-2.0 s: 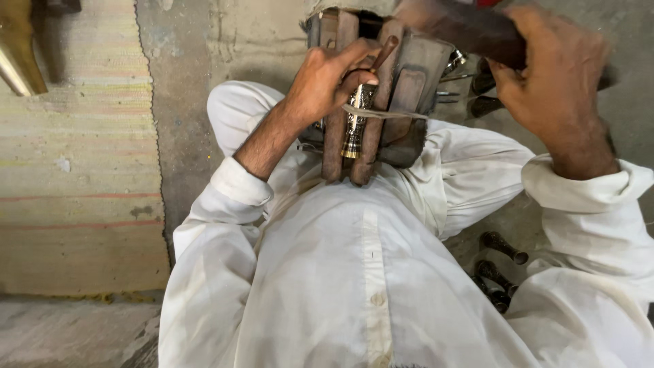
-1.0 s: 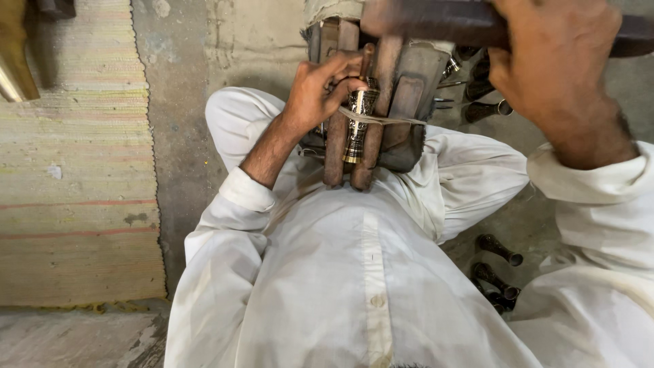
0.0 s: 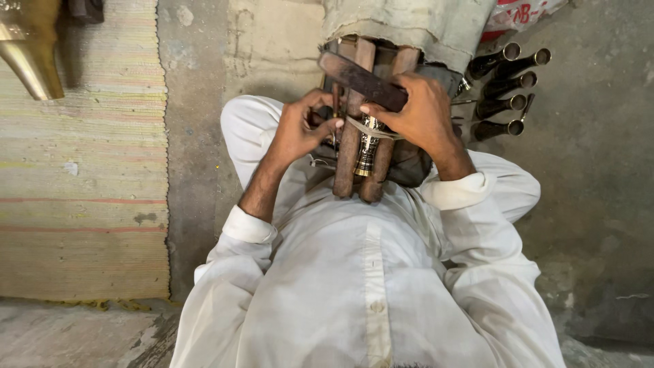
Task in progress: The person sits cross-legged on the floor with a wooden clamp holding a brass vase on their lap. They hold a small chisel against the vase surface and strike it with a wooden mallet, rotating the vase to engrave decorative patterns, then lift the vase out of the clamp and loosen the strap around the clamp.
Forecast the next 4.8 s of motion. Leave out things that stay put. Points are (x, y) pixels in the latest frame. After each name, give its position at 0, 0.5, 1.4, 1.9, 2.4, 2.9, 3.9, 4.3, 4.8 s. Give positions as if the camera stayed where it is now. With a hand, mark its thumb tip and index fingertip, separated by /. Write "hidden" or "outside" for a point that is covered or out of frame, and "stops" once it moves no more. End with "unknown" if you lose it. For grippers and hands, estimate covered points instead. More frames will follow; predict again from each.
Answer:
dark wooden mallet stick: (384, 94) (391, 81) (462, 100) (504, 93) (522, 79) (524, 81) (535, 64) (518, 64) (512, 51)
small chisel: (335, 108) (330, 113) (400, 86) (400, 87) (400, 86) (397, 87) (391, 86) (386, 83) (378, 85)
left hand: (340, 121)/(336, 100) (333, 127)/(330, 109) (394, 103)/(401, 72) (393, 101)/(399, 70) (391, 100)/(397, 74) (391, 102)/(393, 76) (387, 100)/(391, 73) (380, 98)/(386, 70) (376, 96)/(380, 73)
right hand: (365, 112)/(390, 92) (373, 109)/(376, 94) (445, 120)/(462, 107) (487, 110)/(509, 89) (490, 103)/(510, 84) (498, 101)/(514, 82) (510, 86)/(514, 64) (515, 78)/(519, 56) (523, 70)/(524, 43)

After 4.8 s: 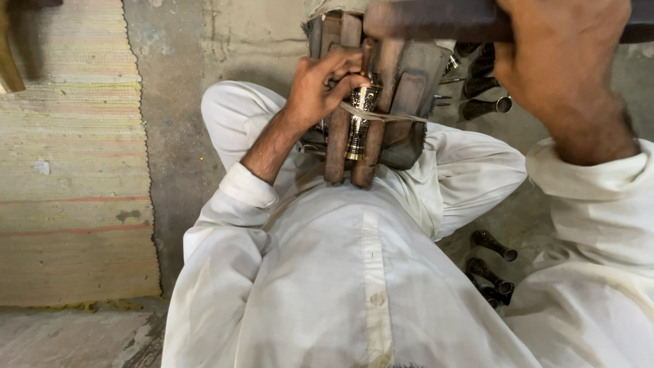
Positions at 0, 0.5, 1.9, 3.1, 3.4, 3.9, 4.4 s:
dark wooden mallet stick: (506, 20) (468, 64) (478, 96) (476, 56) (489, 45) (460, 90) (467, 92)
small chisel: (365, 63) (325, 68) (371, 107) (363, 107) (361, 105) (383, 111) (375, 111)
left hand: (363, 76)/(366, 50) (338, 83)/(328, 64) (366, 123)/(368, 100) (361, 121)/(360, 97) (359, 119)/(359, 97) (376, 133)/(377, 108) (369, 130)/(365, 109)
right hand: (517, 41)/(519, 11) (447, 89)/(460, 63) (469, 103)/(478, 83) (489, 74)/(487, 49) (485, 74)/(479, 52) (453, 109)/(461, 85) (462, 112)/(467, 96)

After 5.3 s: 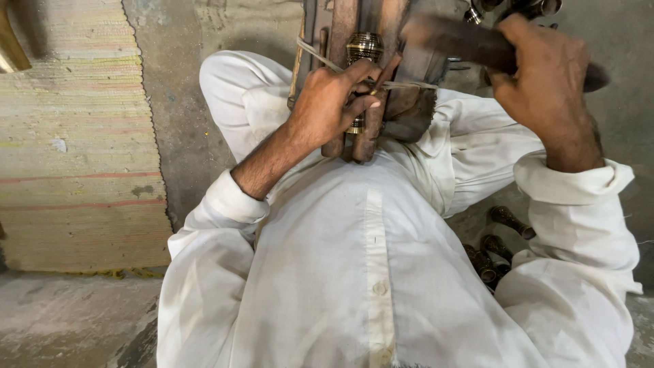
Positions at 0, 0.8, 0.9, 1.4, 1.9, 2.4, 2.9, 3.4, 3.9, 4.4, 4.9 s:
dark wooden mallet stick: (501, 51) (504, 24) (515, 16) (507, 7) (500, 24) (475, 49) (495, 29) (504, 30) (518, 8) (515, 39) (519, 40)
small chisel: (383, 78) (376, 80) (376, 80) (371, 76) (359, 80) (378, 80) (375, 76) (376, 78) (378, 79) (377, 81) (371, 64)
left hand: (377, 101)/(377, 75) (372, 102)/(374, 74) (372, 102)/(375, 73) (367, 101)/(367, 72) (361, 90)/(359, 68) (374, 98)/(373, 69) (371, 96)/(370, 68) (373, 97)/(373, 66) (372, 96)/(376, 68) (372, 96)/(376, 69) (374, 86)/(370, 58)
right hand: (488, 66)/(504, 48) (493, 46)/(501, 16) (486, 48)/(492, 14) (492, 36)/(507, 7) (509, 39)/(496, 15) (461, 71)/(478, 40) (493, 40)/(492, 25) (501, 39)/(504, 20) (504, 35)/(500, 15) (517, 50)/(514, 35) (508, 52)/(511, 29)

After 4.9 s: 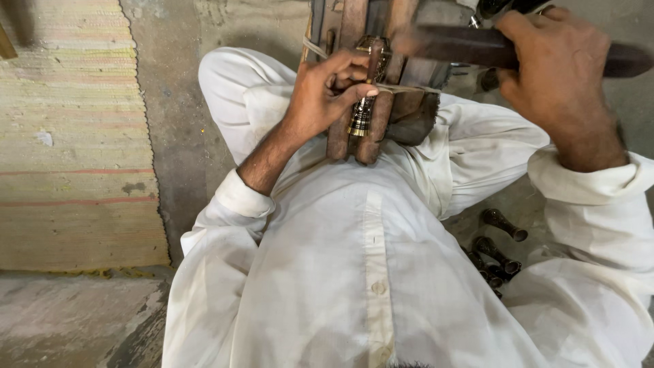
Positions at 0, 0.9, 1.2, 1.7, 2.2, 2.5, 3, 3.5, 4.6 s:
dark wooden mallet stick: (516, 50) (495, 59) (503, 42) (530, 37) (503, 63) (442, 162) hidden hidden (415, 169)
small chisel: (372, 67) (388, 76) (389, 77) (387, 76) (330, 49) (271, 55) hidden hidden outside
beige cord strap: (388, 88) (388, 88) (388, 88) (388, 88) (388, 88) (388, 88) (372, 87) (379, 84) (385, 80)
left hand: (374, 89)/(372, 61) (380, 98)/(382, 73) (380, 99)/(382, 71) (379, 97)/(384, 67) (340, 79)/(330, 54) (278, 64)/(286, 56) (347, 22)/outside (315, 27)/(311, 11) (342, 23)/outside
right hand: (505, 60)/(508, 39) (488, 75)/(494, 57) (483, 67)/(497, 45) (496, 58)/(513, 39) (465, 85)/(480, 70) (426, 143)/(439, 129) (369, 140)/(350, 119) (362, 141)/(363, 119) (403, 129)/(421, 108)

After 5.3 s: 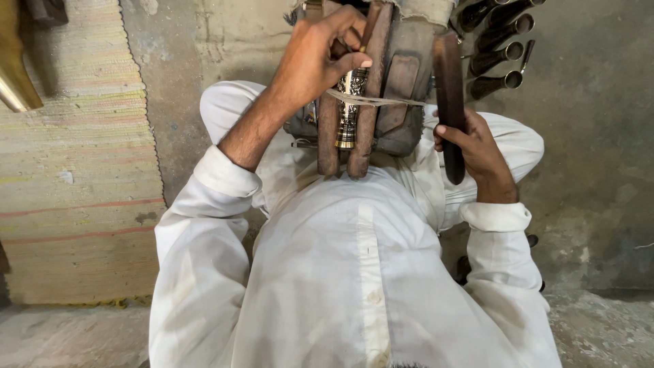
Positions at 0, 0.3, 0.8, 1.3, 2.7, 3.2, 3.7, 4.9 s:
dark wooden mallet stick: (451, 107) (446, 93) (497, 42) (500, 26) hidden hidden hidden hidden
small chisel: (368, 31) (377, 37) (378, 42) (379, 39) (363, 46) (360, 44) (347, 47) (248, 36)
beige cord strap: (363, 100) (363, 100) (363, 100) (363, 100) (363, 100) (363, 100) (363, 100) (346, 104)
left hand: (367, 59)/(361, 32) (374, 62)/(370, 34) (375, 64)/(370, 36) (377, 62)/(372, 34) (360, 67)/(355, 37) (364, 67)/(358, 34) (357, 59)/(344, 36) (272, 9)/(267, 23)
right hand: (434, 123)/(432, 111) (433, 122)/(430, 103) (473, 59)/(491, 43) (497, 47)/(504, 13) unknown

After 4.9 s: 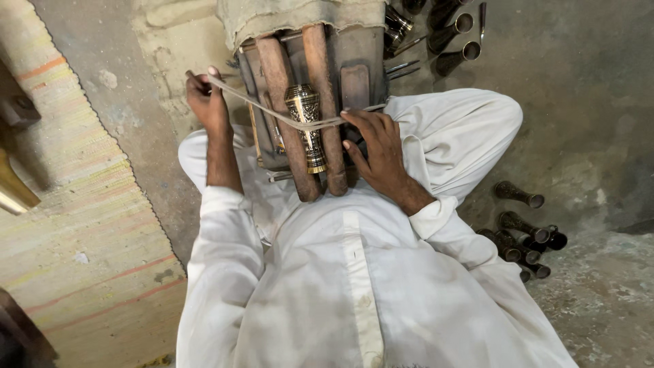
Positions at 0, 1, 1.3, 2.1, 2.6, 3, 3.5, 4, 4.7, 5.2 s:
engraved brass vase: (309, 128) (307, 127) (316, 118) (333, 97) (316, 94) (318, 95) stops
small chisel: (196, 82) hidden hidden hidden hidden hidden hidden hidden (293, 133) (297, 133)
beige cord strap: (296, 124) (262, 80) stops
left hand: (211, 51)/(210, 64) (296, 98)/(287, 85) (304, 84)/(281, 82) (327, 147)/(304, 129) (320, 141)/(305, 107) (318, 143)/(307, 110) (321, 146)/(306, 111) (320, 147)/(309, 112) (318, 146)/(309, 110) (315, 143)/(311, 111)
right hand: (345, 142)/(347, 115) (338, 174)/(310, 158) (346, 151)/(314, 145) (353, 82)/(325, 57) (333, 82)/(310, 60) (332, 84)/(315, 60) (324, 94)/(319, 58) (322, 98)/(323, 57) (328, 85)/(323, 66) (328, 84)/(325, 68)

